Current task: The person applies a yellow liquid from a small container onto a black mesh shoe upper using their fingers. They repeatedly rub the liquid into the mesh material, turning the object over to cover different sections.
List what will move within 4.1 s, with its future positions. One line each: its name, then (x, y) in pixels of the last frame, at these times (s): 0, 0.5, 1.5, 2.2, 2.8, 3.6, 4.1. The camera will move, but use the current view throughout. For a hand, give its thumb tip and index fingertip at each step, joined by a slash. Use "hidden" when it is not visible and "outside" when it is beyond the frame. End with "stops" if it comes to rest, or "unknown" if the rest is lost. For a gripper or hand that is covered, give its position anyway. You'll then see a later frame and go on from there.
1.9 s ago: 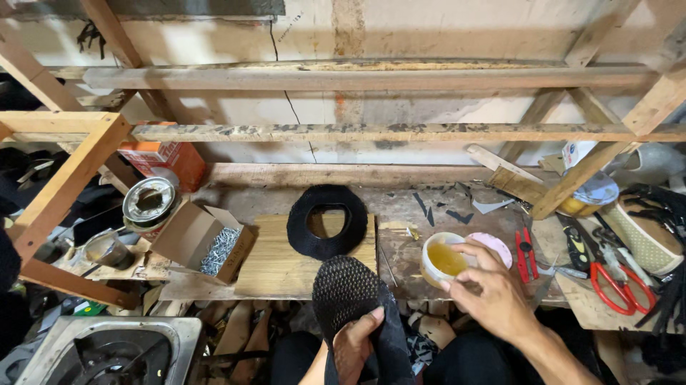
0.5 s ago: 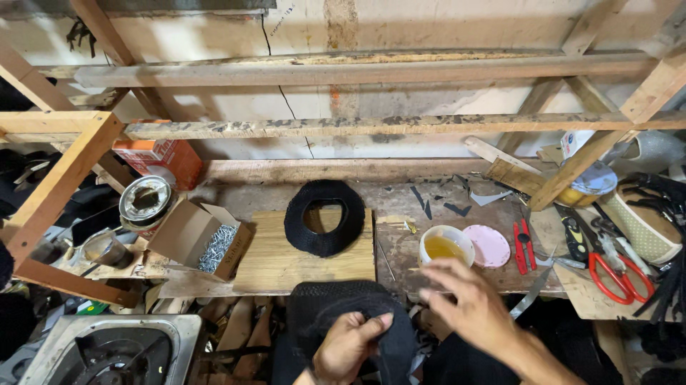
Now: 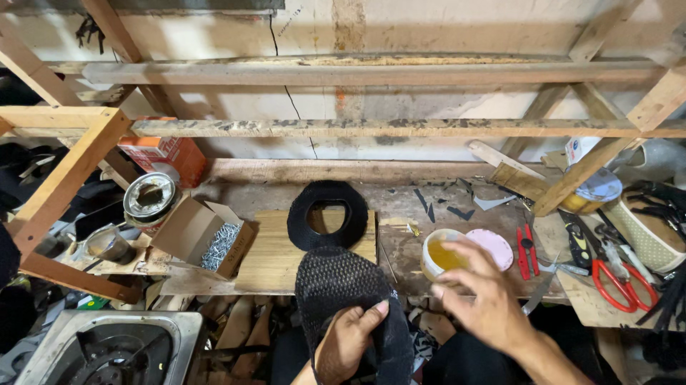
black mesh shoe upper: (348, 299) (351, 299) (342, 303) (346, 300) (338, 325) (338, 288) (331, 307)
left hand: (385, 304)/(388, 329) (393, 311)/(380, 340) (380, 299)/(395, 302) (385, 296)/(395, 295) (391, 305)/(394, 311) (377, 298)/(386, 293) (380, 295)/(385, 281)
right hand: (438, 297)/(440, 283) (432, 330)/(409, 315) (429, 318)/(426, 294) (432, 331)/(408, 317) (415, 317)/(414, 268) (426, 330)/(418, 307) (430, 329)/(411, 317)

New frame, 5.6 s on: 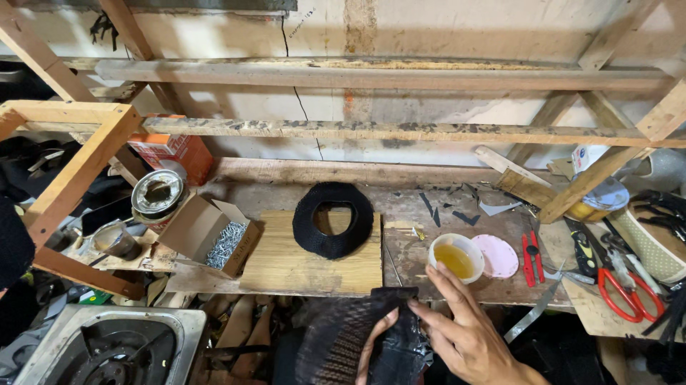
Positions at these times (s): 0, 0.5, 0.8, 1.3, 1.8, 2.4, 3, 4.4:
black mesh shoe upper: (359, 337) (346, 335) (344, 338) (389, 325) (345, 319) (335, 323) (340, 319) (447, 372)
left hand: (396, 326)/(395, 304) (400, 306)/(419, 301) (396, 304)/(419, 302) (395, 293)/(409, 283) (409, 285)/(432, 291) (400, 278)/(417, 279) (412, 281)/(421, 278) (371, 310)/(376, 301)
right hand: (434, 326)/(415, 307) (440, 338)/(423, 330) (434, 341)/(418, 331) (453, 315)/(433, 305) (459, 308)/(434, 293) (453, 319)/(445, 303) (421, 342)/(444, 294) outside

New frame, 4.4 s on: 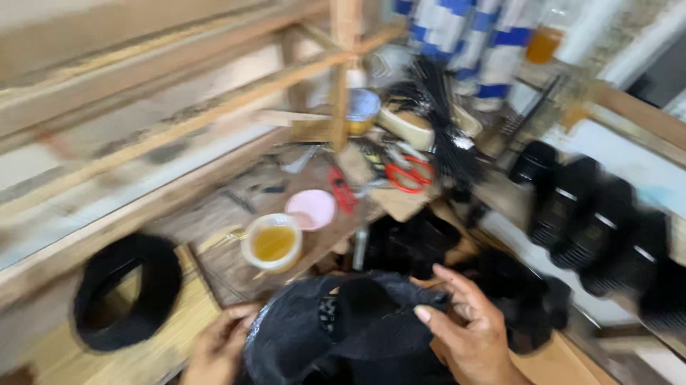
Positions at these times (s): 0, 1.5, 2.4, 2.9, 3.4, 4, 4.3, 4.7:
black mesh shoe upper: (126, 291) (134, 280) (56, 316) (34, 318) outside outside (253, 374) (267, 366)
black mesh shoe upper: hidden hidden (119, 352) (113, 359) (157, 276) stops
left hand: (256, 329)/(257, 315) (147, 310)/(136, 311) (29, 325)/outside outside outside outside (228, 354)/(220, 335) (245, 339)/(253, 324)
right hand: (426, 315)/(440, 272) (370, 265)/(362, 244) (311, 267)/(300, 248) (208, 345)/(171, 321) (186, 309)/(161, 286) (292, 266)/(290, 234) (294, 265)/(290, 235) (306, 299)/(294, 288)

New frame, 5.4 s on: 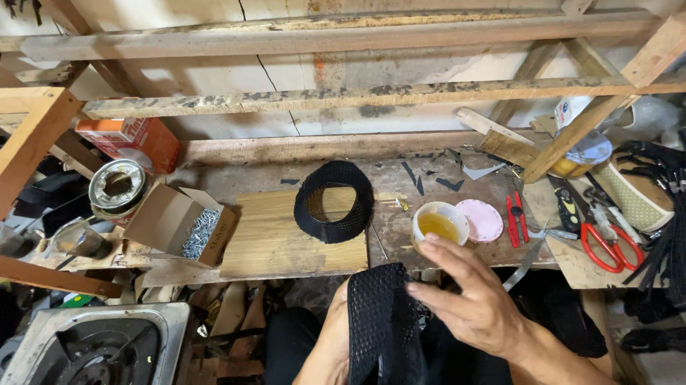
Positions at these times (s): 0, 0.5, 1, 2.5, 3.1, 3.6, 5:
black mesh shoe upper: (384, 323) (376, 312) (365, 312) (368, 324) (363, 316) (379, 320) (357, 318)
left hand: (379, 284)/(390, 282) (367, 268)/(371, 268) (352, 278)/(365, 273) (365, 273)/(381, 268) (360, 271)/(365, 263) (379, 285)/(382, 280) (372, 287)/(386, 282)
right hand: (427, 302)/(411, 292) (416, 312)/(410, 269) (427, 259)/(435, 227) (409, 310)/(400, 267) (436, 266)/(439, 262) (422, 290)/(407, 272) (424, 261)/(436, 229)

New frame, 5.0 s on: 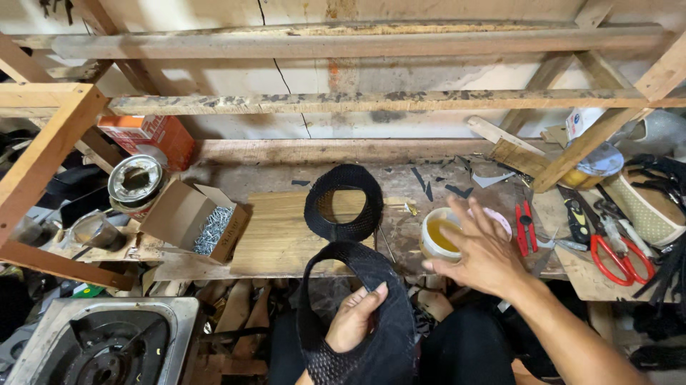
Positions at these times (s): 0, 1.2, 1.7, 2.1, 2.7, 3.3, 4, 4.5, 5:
black mesh shoe upper: (362, 321) (367, 318) (360, 317) (358, 313) (357, 314) (353, 323) (352, 310) (360, 309) (357, 307)
left hand: (378, 290)/(392, 286) (379, 282)/(392, 279) (379, 296)/(389, 296) (380, 296)/(388, 293) (383, 303)/(401, 295) (382, 297)/(394, 289) (368, 297)/(380, 299) (381, 303)/(398, 300) (375, 297)/(387, 299)
right hand: (431, 267)/(443, 235) (430, 313)/(416, 296) (431, 264)/(442, 235) (445, 299)/(440, 283) (440, 316)/(418, 304) (420, 326)/(415, 282) (451, 285)/(448, 276) (436, 325)/(414, 316) (436, 323)/(415, 312)

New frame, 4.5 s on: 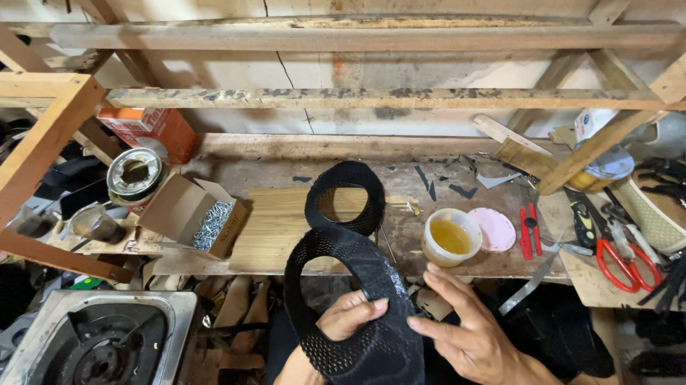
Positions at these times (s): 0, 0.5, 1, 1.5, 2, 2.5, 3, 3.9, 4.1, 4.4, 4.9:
black mesh shoe upper: (359, 308) (356, 306) (349, 321) (368, 326) (373, 338) (363, 338) (352, 329) (360, 336) (353, 335) (350, 335) (347, 322)
left hand: (380, 303)/(398, 300) (375, 296)/(387, 299) (381, 304)/(391, 301) (376, 309)/(388, 316) (384, 329)/(391, 337) (390, 335)/(383, 357) (392, 324)/(399, 335) (389, 343)/(393, 344) (379, 340)/(383, 346) (377, 339)/(392, 333) (361, 297)/(367, 295)
right hand: (435, 327)/(413, 318) (436, 325)/(414, 314) (417, 333)/(411, 284) (440, 257)/(448, 237) (442, 307)/(417, 291) (434, 300)/(408, 291) (434, 287)/(431, 263) (434, 315)/(407, 304) (435, 324)/(415, 313) (444, 323)/(422, 309) (439, 266)/(442, 241)

